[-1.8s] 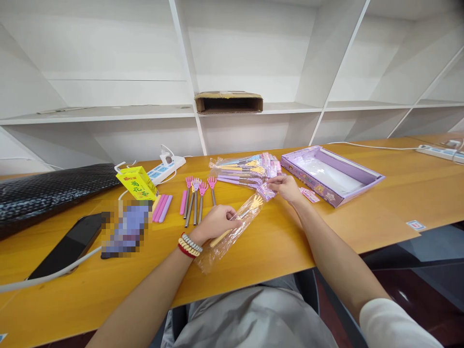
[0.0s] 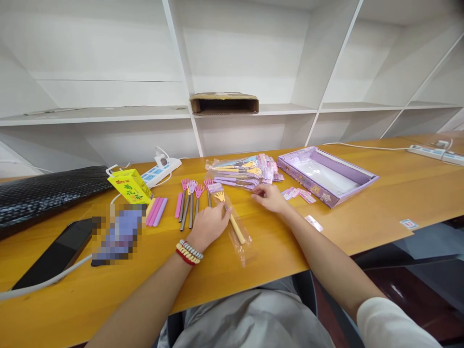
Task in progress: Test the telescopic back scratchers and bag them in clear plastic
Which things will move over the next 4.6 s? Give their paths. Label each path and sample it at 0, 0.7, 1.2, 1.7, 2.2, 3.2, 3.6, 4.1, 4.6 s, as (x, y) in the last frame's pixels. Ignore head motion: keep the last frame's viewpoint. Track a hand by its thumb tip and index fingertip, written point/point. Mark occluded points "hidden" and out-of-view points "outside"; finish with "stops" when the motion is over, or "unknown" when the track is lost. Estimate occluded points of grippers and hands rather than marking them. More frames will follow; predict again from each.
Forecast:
yellow back scratcher in clear bag: (231, 217) (231, 216) (231, 211) (229, 201) (238, 177) (240, 161) (242, 160) (238, 165) (238, 165)
left hand: (230, 211)/(226, 207) (253, 259)/(249, 257) (239, 230)/(238, 235) (239, 215)/(236, 225) (235, 209)/(227, 202) (216, 160)/(209, 158) (219, 162)/(220, 160) (208, 161)/(207, 155) (200, 203)/(196, 205)
right hand: (254, 197)/(252, 195) (249, 207)/(247, 205) (251, 226)/(243, 218) (239, 221)/(235, 206) (236, 207)/(237, 202) (265, 155)/(271, 153) (267, 157)/(266, 154) (265, 164)/(265, 161) (261, 184)/(259, 186)

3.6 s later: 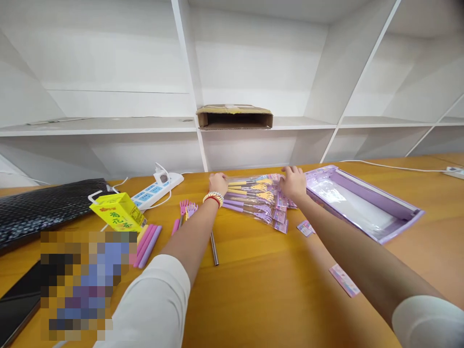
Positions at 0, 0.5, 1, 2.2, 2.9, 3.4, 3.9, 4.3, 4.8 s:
pink telescopic back scratcher: (195, 257) (195, 257) (192, 266) (251, 276) (257, 261) (260, 264) (276, 240) (275, 240) (285, 253)
pink handle grip sleeve: (146, 246) (146, 246) (146, 246) (146, 246) (150, 240) (152, 239) (228, 240) (229, 243) (243, 259)
left hand: (226, 180)/(227, 179) (213, 182)/(213, 174) (200, 237)/(195, 237) (249, 269)/(242, 264) (156, 233)/(143, 239) (157, 233)/(147, 237) (226, 245)/(225, 238) (227, 248)/(227, 242) (246, 259)/(243, 262)
right hand: (281, 178)/(280, 174) (281, 188)/(280, 184) (275, 216)/(272, 216) (248, 250)/(244, 261) (261, 228)/(256, 240) (262, 230)/(257, 238) (297, 205)/(288, 215) (291, 208)/(285, 215) (302, 212)/(302, 222)

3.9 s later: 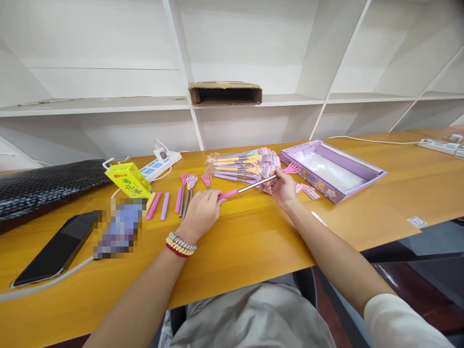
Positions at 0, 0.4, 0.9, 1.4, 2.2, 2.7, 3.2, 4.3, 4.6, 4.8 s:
pink telescopic back scratcher: (257, 183) (258, 183) (264, 190) (261, 196) (252, 192) (250, 195) (245, 199) (234, 195) (228, 198) (229, 199)
pink handle grip sleeve: (223, 196) (224, 198) (235, 209) (242, 212) (245, 213) (245, 212) (243, 212) (213, 204) (202, 204) (201, 205)
left hand: (221, 200)/(221, 196) (223, 202)/(223, 199) (238, 208)/(236, 213) (247, 210)/(244, 218) (248, 216)/(248, 221) (247, 216)/(248, 220) (247, 215)/(246, 221) (231, 201)/(229, 193) (225, 202)/(230, 197) (233, 203)/(232, 198)
right hand: (279, 166)/(272, 176) (274, 169)/(270, 176) (282, 170)/(282, 178) (276, 172)/(271, 191) (252, 143)/(251, 167) (230, 151)/(251, 172) (229, 160)/(247, 177) (249, 183)/(247, 191) (242, 193)/(239, 198) (242, 198)/(241, 202)

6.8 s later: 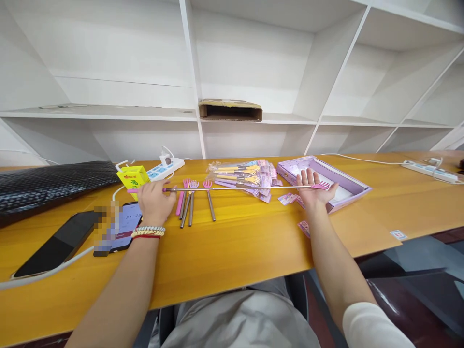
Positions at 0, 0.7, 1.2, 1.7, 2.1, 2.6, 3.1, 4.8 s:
pink telescopic back scratcher: (238, 189) (234, 187) (235, 191) (231, 190) (241, 194) (230, 203) (235, 205) (249, 189)
pink handle grip sleeve: (146, 190) (145, 191) (142, 193) (133, 193) (172, 201) (192, 209) (212, 211) (156, 199)
left hand: (174, 189)/(170, 184) (168, 187)/(157, 190) (163, 188)/(159, 194) (161, 187)/(157, 191) (191, 201)/(187, 199) (213, 209)/(212, 201) (234, 210)/(232, 205) (172, 197)/(173, 198)
right hand: (333, 180)/(319, 175) (331, 180)/(320, 179) (341, 182)/(329, 186) (326, 177)/(322, 183) (312, 174)/(311, 186) (262, 188)/(258, 194) (260, 187)/(253, 196) (340, 171)/(329, 178)

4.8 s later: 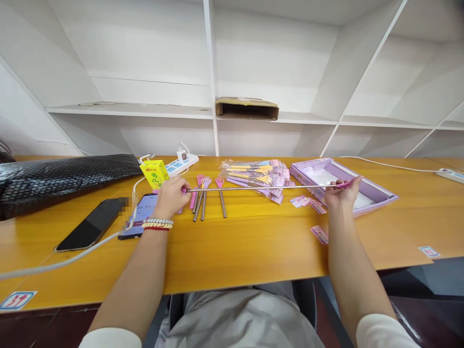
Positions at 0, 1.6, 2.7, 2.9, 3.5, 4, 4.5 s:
pink telescopic back scratcher: (261, 188) (246, 194) (239, 196) (242, 198) (250, 204) (250, 205) (262, 207)
pink handle grip sleeve: (172, 191) (206, 200) (230, 209) (232, 210) (238, 214) (236, 216) (255, 227)
left hand: (186, 191)/(188, 191) (220, 202)/(217, 198) (240, 207)/(239, 201) unknown

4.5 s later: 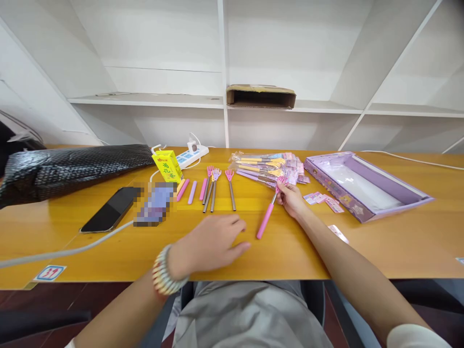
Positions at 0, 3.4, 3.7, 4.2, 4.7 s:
pink telescopic back scratcher: (273, 201) (269, 208) (266, 209) (258, 210) (255, 211)
pink handle grip sleeve: (265, 221) (265, 232) (263, 234) (249, 236) (245, 235)
right hand: (277, 182)/(279, 191) (271, 190)/(272, 196) (270, 194)/(269, 198) (265, 194)/(265, 199) (265, 196)/(266, 197)

